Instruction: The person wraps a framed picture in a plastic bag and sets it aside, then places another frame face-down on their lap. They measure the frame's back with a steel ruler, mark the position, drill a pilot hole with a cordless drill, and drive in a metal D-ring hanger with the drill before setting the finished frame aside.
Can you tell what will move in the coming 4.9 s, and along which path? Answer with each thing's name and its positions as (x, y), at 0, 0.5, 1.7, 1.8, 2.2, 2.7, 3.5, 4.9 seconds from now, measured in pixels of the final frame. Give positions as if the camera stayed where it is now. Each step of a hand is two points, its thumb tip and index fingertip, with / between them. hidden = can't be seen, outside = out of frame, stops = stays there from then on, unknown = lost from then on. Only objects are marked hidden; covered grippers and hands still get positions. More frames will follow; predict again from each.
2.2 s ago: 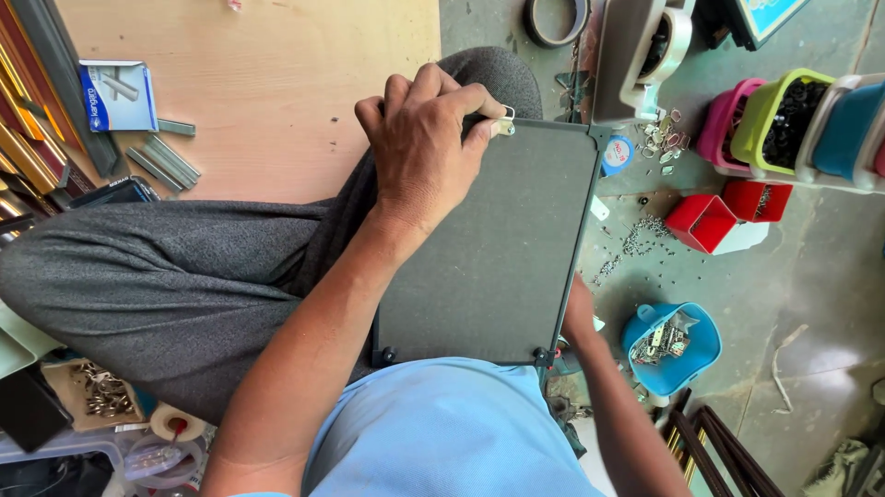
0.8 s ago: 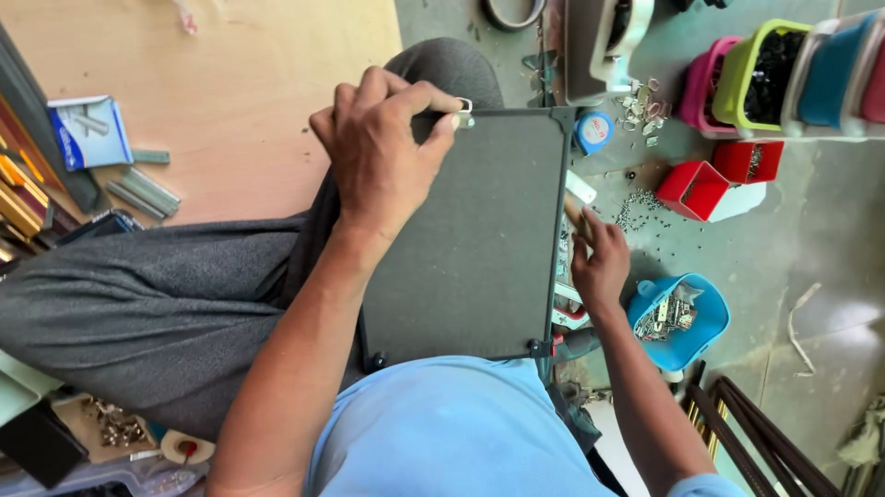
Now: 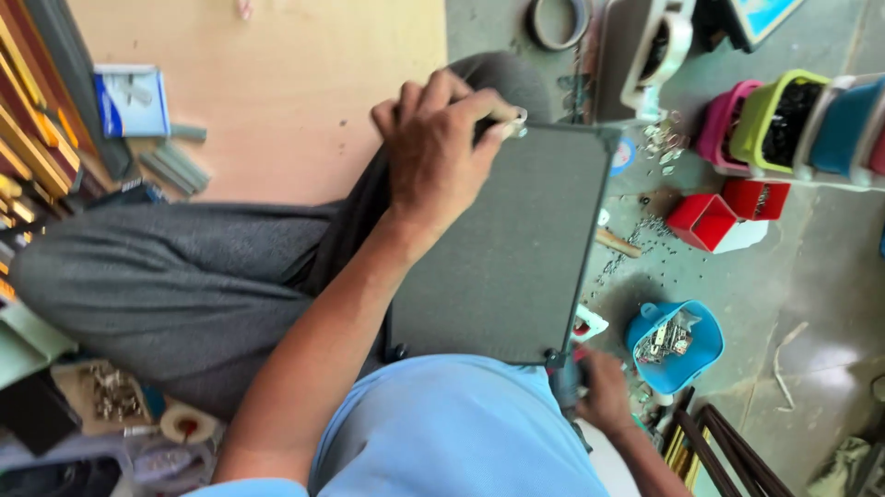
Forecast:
metal D-ring hanger: (519, 124) (526, 120) (537, 123) (536, 122) (534, 122) (512, 130) (489, 124) (520, 126)
cordless drill: (567, 380) (745, 207) (675, 143) (674, 141) (675, 148) (675, 257) (576, 366) (576, 366)
left hand: (511, 131)/(506, 117) (505, 125)/(503, 112) (499, 120)/(496, 111) (500, 118)/(496, 110) (497, 119)/(496, 116) (513, 132)/(510, 119) (518, 144)/(523, 116) (528, 151)/(541, 115)
right hand: (572, 383)/(576, 341) (714, 236)/(721, 230) (659, 194)/(656, 137) (665, 197)/(660, 140) (678, 200)/(675, 151) (643, 267)/(667, 248) (617, 250)/(626, 243) (646, 151)/(670, 134)

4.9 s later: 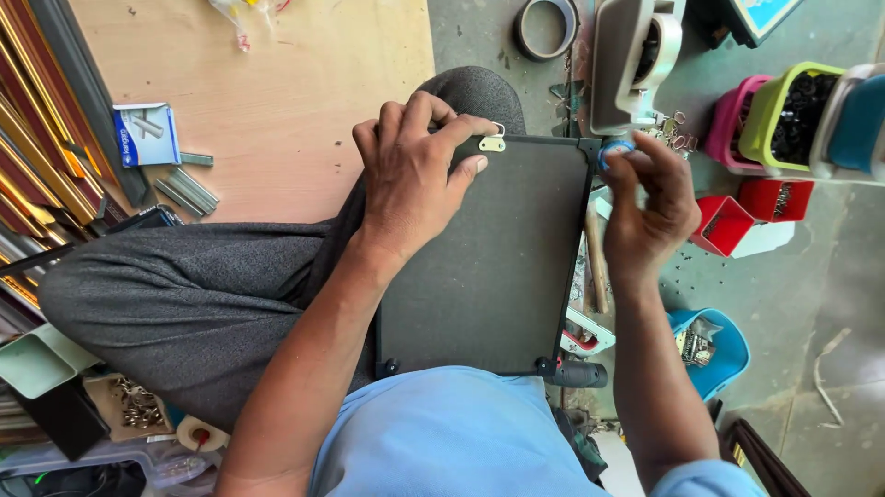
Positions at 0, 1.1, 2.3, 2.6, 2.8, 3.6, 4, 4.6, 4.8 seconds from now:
wooden-handled hammer: (595, 262) hidden (577, 182) (574, 182) (711, 177) (574, 292) stops
left hand: (484, 167)/(491, 131) (489, 137)/(490, 131) (484, 143)/(490, 139) (486, 150)/(493, 147) (484, 140)/(490, 135) (310, 124)/(313, 122) (311, 150)/(311, 146) (289, 110)/(287, 97) (454, 173)/(438, 100)
right hand: (608, 160)/(630, 142) (554, 152)/(560, 132) (659, 267)/(661, 222) (650, 260)/(645, 224) (661, 249)/(676, 227) (648, 222)/(650, 219) (642, 270)/(646, 268) (652, 253)/(654, 253) (675, 202)/(684, 204)

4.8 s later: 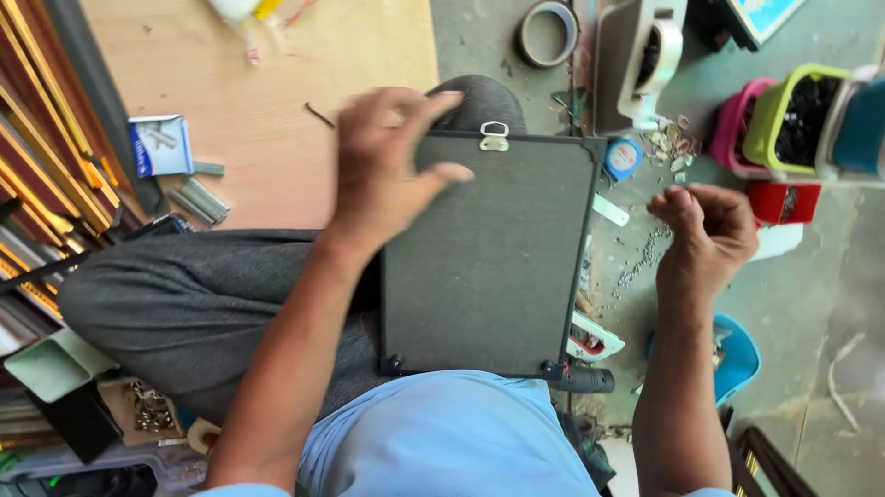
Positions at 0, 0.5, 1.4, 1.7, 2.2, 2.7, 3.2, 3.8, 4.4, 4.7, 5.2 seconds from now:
metal D-ring hanger: (494, 137) (483, 137) (485, 134) (493, 132) (493, 132) (493, 132) (493, 132) (496, 134) (495, 135) (502, 126) (510, 125)
wooden-handled hammer: (584, 300) hidden hidden hidden (615, 204) (546, 189) (609, 251) (605, 314) stops
cordless drill: (584, 378) (584, 378) (584, 378) (584, 378) (584, 378) (584, 378) (584, 378) (599, 374) (688, 202) (619, 157) (615, 143)
left hand: (460, 170)/(443, 100) (471, 180)/(478, 123) (468, 177)/(485, 125) (475, 177)/(473, 115) (480, 174)/(472, 124) (474, 174)/(465, 126) (473, 172)/(480, 111) (482, 169)/(477, 118) (475, 162)/(484, 120) stops
right hand: (677, 193)/(686, 195) (486, 149)/(489, 140) (496, 153)/(501, 132) (593, 260)/(596, 242) (613, 242)/(615, 226) (620, 256)/(616, 221) (613, 278)/(624, 260) (563, 374)/(567, 364) (674, 244)/(670, 202) (624, 204)/(619, 170) (615, 200)/(597, 157)

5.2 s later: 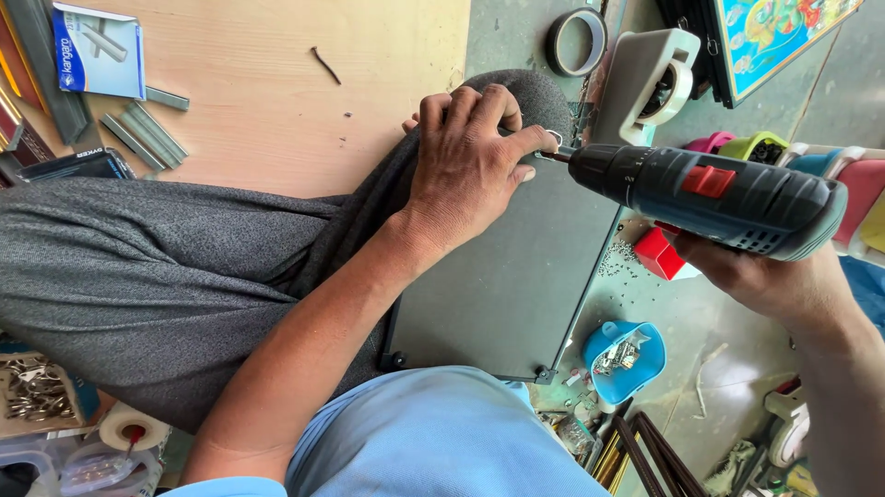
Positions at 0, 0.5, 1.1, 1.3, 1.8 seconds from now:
black picture frame: (498, 265) (495, 268) (494, 270) (506, 283) (515, 312)
cordless drill: (705, 197) (661, 201) (652, 208) (667, 239) (561, 386)
left hand: (528, 171)/(550, 142) (526, 171)/(546, 102) (528, 169)/(550, 94) (530, 185)/(537, 86) (448, 295)/(446, 285)
right hand: (669, 245)/(668, 203) (678, 251)/(683, 203) (671, 256)/(677, 192) (655, 277)/(668, 231) (539, 389)/(558, 364)

